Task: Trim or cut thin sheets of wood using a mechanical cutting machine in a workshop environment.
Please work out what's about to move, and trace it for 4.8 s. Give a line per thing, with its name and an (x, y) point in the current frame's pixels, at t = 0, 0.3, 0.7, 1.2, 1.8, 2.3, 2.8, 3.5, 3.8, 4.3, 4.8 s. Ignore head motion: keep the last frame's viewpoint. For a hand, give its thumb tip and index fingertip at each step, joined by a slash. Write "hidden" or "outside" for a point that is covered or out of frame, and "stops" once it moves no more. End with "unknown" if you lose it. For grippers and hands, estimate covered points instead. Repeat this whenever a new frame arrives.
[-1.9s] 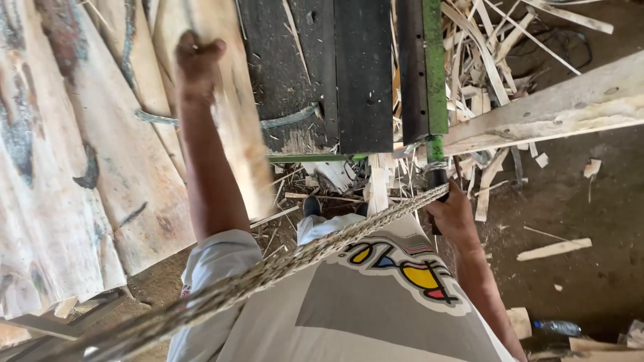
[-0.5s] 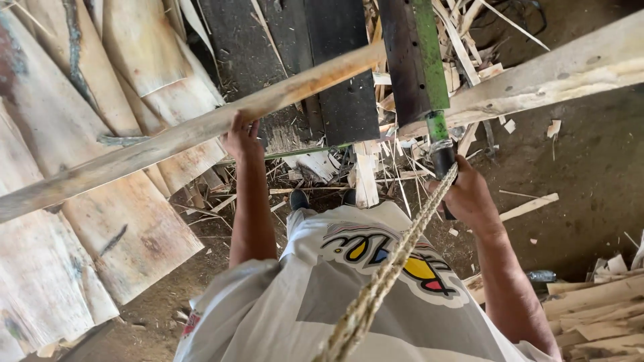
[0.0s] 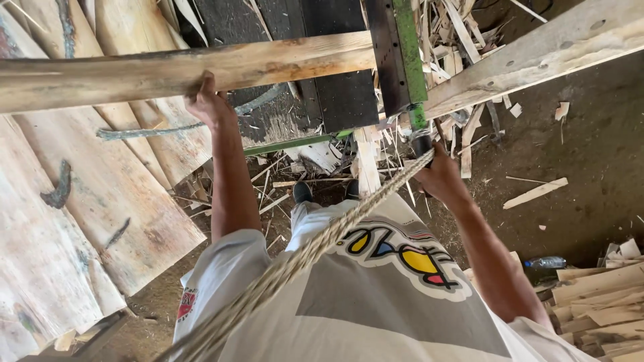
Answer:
long folded wood veneer strip: (186, 73) (198, 75) (176, 97) (154, 105) (180, 142) (198, 135) (173, 165) (116, 295) (98, 357) hidden hidden
green cutter blade lever with black handle: (406, 65) (453, 30) (386, 49) (413, 20) outside outside outside hidden hidden hidden hidden
braided rope: (307, 256) (414, 239) (316, 227) (304, 75) (309, 41) (309, 41) (309, 41) hidden hidden hidden hidden
left hand: (207, 74)/(199, 73) (202, 74)/(194, 73) (206, 88)/(201, 93) (219, 107)/(215, 111) (219, 139)/(216, 142) (200, 133)/(193, 128) (200, 167)/(191, 168) (97, 312)/(97, 304) (98, 360)/(101, 350) outside outside
right hand: (416, 160)/(425, 147) (462, 136)/(463, 130) (399, 152)/(411, 128) (438, 117)/(414, 112) (342, 183)/(353, 178) (330, 176)/(328, 165) (285, 187)/(287, 184) (254, 226)/(250, 220) (196, 285)/(189, 276) outside outside/(139, 357)

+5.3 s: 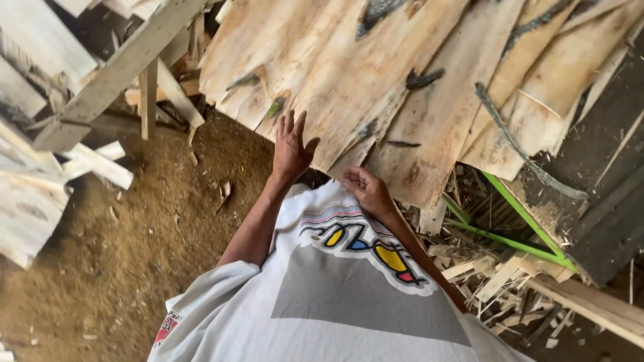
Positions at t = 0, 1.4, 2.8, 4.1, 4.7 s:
wide veneer sheet with V-shaped bark patch: (332, 60) (332, 60) (332, 60) (332, 60) outside
long curved grey bark strip: (521, 151) (559, 141) (532, 62) hidden hidden
short dark bark piece: (423, 79) (423, 79) (491, 92) hidden hidden
wavy dark bark strip: (535, 22) (535, 22) (535, 22) (574, 8) hidden
left hand: (316, 139)/(301, 111) (424, 181)/(421, 142) (455, 107)/(454, 93) (438, 90)/(429, 68) (431, 87)/(429, 72)
right hand: (344, 184)/(343, 171) (516, 163)/(518, 166) (466, 112)/(468, 108) (543, 30)/(564, 25) (541, 33)/(567, 20)

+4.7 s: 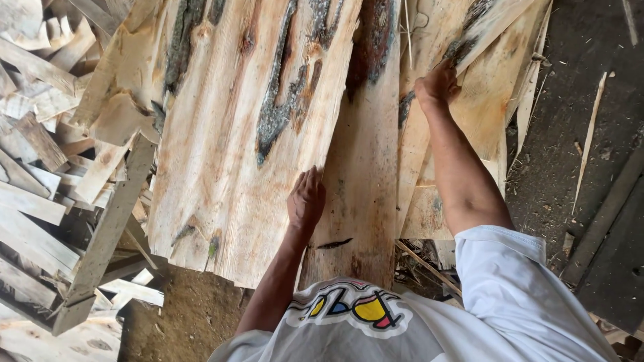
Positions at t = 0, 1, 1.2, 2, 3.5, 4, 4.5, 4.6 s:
wide veneer sheet with V-shaped bark patch: (257, 126) (260, 145) (260, 145) (215, 176) (248, 227) (404, 264) (412, 260) (404, 261)
left hand: (319, 181)/(314, 167) (318, 187)/(305, 165) (276, 191)/(250, 179) (160, 251)/(156, 252) (185, 255)/(203, 256) (273, 286)/(297, 271) (325, 252)/(325, 241) (320, 280)/(319, 271)
right hand: (426, 82)/(448, 61) (435, 97)/(434, 95) (483, 139)/(480, 135) (305, 225)/(327, 208) (394, 271)/(396, 275) (447, 297)/(457, 288) (399, 288)/(406, 276) (390, 285)/(397, 270)

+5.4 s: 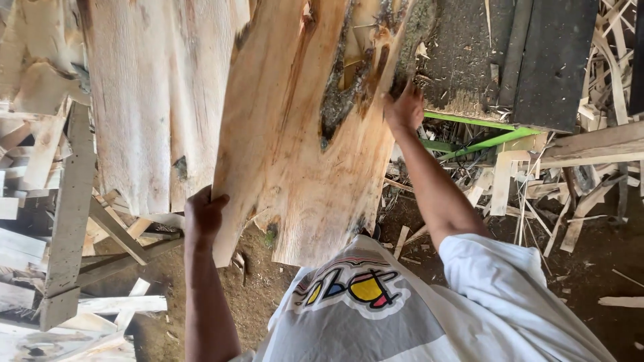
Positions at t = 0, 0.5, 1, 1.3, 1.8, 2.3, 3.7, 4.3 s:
wide veneer sheet with V-shaped bark patch: (312, 116) (315, 119) (328, 117) (332, 122) (377, 109) (437, 92) (519, 115) (558, 131)
left hand: (224, 196)/(225, 191) (233, 180)/(229, 172) (255, 183)/(253, 169) (269, 207)/(269, 194) (457, 158)/(424, 104) (395, 200)/(391, 194) (479, 229)/(478, 235) (496, 230)/(494, 223)
right hand: (381, 95)/(412, 72) (436, 103)/(434, 102) (455, 137)/(458, 133) (366, 206)/(375, 203) (365, 130)/(355, 136) (455, 208)/(444, 204) (538, 216)/(531, 214) (578, 224)/(580, 214)

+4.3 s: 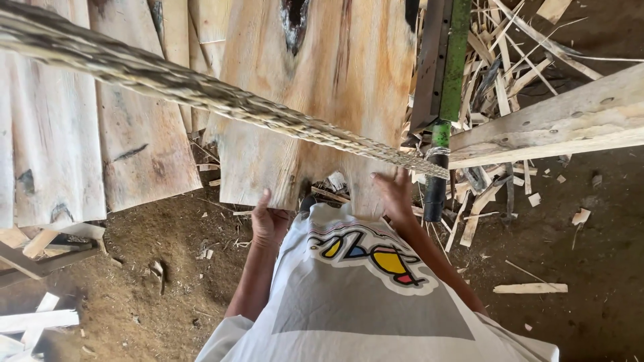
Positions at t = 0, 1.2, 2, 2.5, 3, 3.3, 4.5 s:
wide veneer sheet with V-shaped bark patch: (317, 80) (289, 82) (320, 67) (348, 72) (338, 80) (340, 76) (368, 58)
left hand: (268, 190)/(279, 183) (255, 172)/(251, 177) (385, 108)/(363, 94) (280, 126)/(247, 111) (260, 118)/(254, 105) (266, 109)/(269, 96) (326, 93)/(318, 77)
right hand: (374, 172)/(387, 163) (355, 130)/(370, 116) (370, 166)/(376, 159) (401, 169)/(407, 162) (387, 160)/(414, 149) (388, 160)/(417, 149) (389, 156)/(397, 144)

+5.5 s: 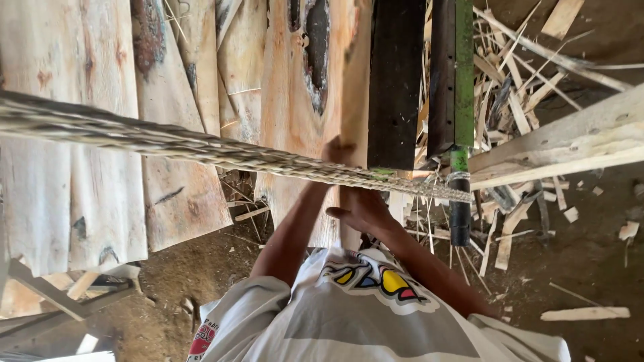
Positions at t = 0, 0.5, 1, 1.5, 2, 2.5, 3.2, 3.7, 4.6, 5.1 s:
wide veneer sheet with V-shaped bark patch: (317, 101) (315, 99) (328, 110) (353, 109) (347, 113) (347, 117) (353, 112) (346, 109) (336, 109) (340, 124)
left hand: (362, 157)/(354, 142) (324, 151)/(320, 142) (340, 140)/(344, 138) (376, 190)/(367, 162) (377, 202)/(368, 161) (375, 193)/(364, 158) (380, 196)/(368, 163) (339, 192)/(320, 169) (283, 224)/(282, 224) (276, 235)/(278, 239)
right hand: (331, 211)/(344, 175) (325, 217)/(322, 185) (368, 193)/(364, 186) (437, 185)/(408, 177) (410, 186)/(414, 184) (408, 177)/(418, 186) (410, 183)/(431, 174) (404, 190)/(418, 185) (403, 202)/(408, 209) (404, 220)/(410, 228)

